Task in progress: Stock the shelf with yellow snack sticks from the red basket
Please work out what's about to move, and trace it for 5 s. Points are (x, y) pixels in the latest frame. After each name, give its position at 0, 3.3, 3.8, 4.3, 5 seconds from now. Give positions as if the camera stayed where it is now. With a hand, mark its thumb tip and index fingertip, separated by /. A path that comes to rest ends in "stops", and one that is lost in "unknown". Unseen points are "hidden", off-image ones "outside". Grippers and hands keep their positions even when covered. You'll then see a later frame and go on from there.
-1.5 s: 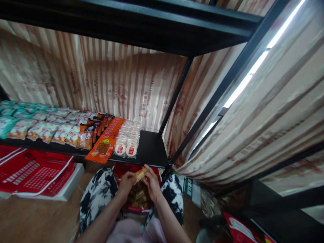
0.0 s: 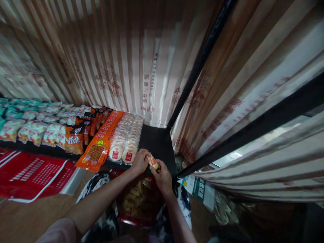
yellow wrapped snack stick: (152, 161) (145, 123) stops
right hand: (152, 166)/(154, 161) (146, 146)/(143, 142) (140, 183)/(135, 181) (137, 197)/(133, 194) (135, 199)/(131, 190)

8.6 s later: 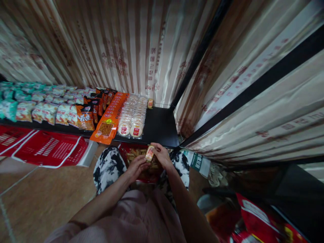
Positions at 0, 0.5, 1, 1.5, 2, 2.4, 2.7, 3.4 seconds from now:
yellow wrapped snack stick: (150, 154) (149, 153) (150, 150) (154, 146) (159, 136) (162, 125) (163, 118) (160, 107)
left hand: (147, 159)/(146, 156) (147, 156)/(146, 154) (145, 148)/(145, 146) (151, 140)/(150, 139) (156, 130)/(158, 130) (159, 124)/(160, 123) (160, 120)/(161, 118) (159, 110)/(160, 110)
right hand: (151, 149)/(150, 144) (152, 147)/(153, 145) (155, 149)/(153, 145) (154, 151)/(153, 145) (158, 140)/(159, 134) (161, 129)/(163, 126) (162, 122)/(163, 119) (158, 112)/(161, 110)

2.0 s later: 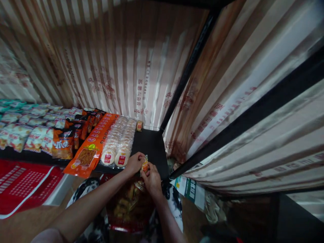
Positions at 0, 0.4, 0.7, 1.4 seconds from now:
yellow wrapped snack stick: (145, 165) (150, 151) (150, 142) (147, 130)
left hand: (143, 158)/(144, 158) (146, 151)/(147, 149) (147, 145)/(149, 143) (146, 134)/(148, 134)
right hand: (144, 170)/(146, 163) (148, 156)/(151, 152) (150, 148)/(151, 143) (146, 136)/(149, 133)

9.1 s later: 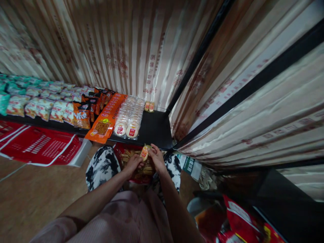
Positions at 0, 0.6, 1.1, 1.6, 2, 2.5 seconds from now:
yellow wrapped snack stick: (145, 153) (148, 145) (153, 139) (156, 133) (157, 129) (157, 124)
left hand: (143, 158)/(141, 159) (148, 149)/(145, 150) (149, 145)/(149, 144) (152, 136)/(154, 134) (156, 134)/(157, 131) (156, 129)/(157, 126)
right hand: (148, 149)/(151, 145) (149, 147)/(151, 141) (154, 143)/(153, 139) (158, 136)/(158, 132) (158, 133)/(159, 131) (159, 131)/(159, 126)

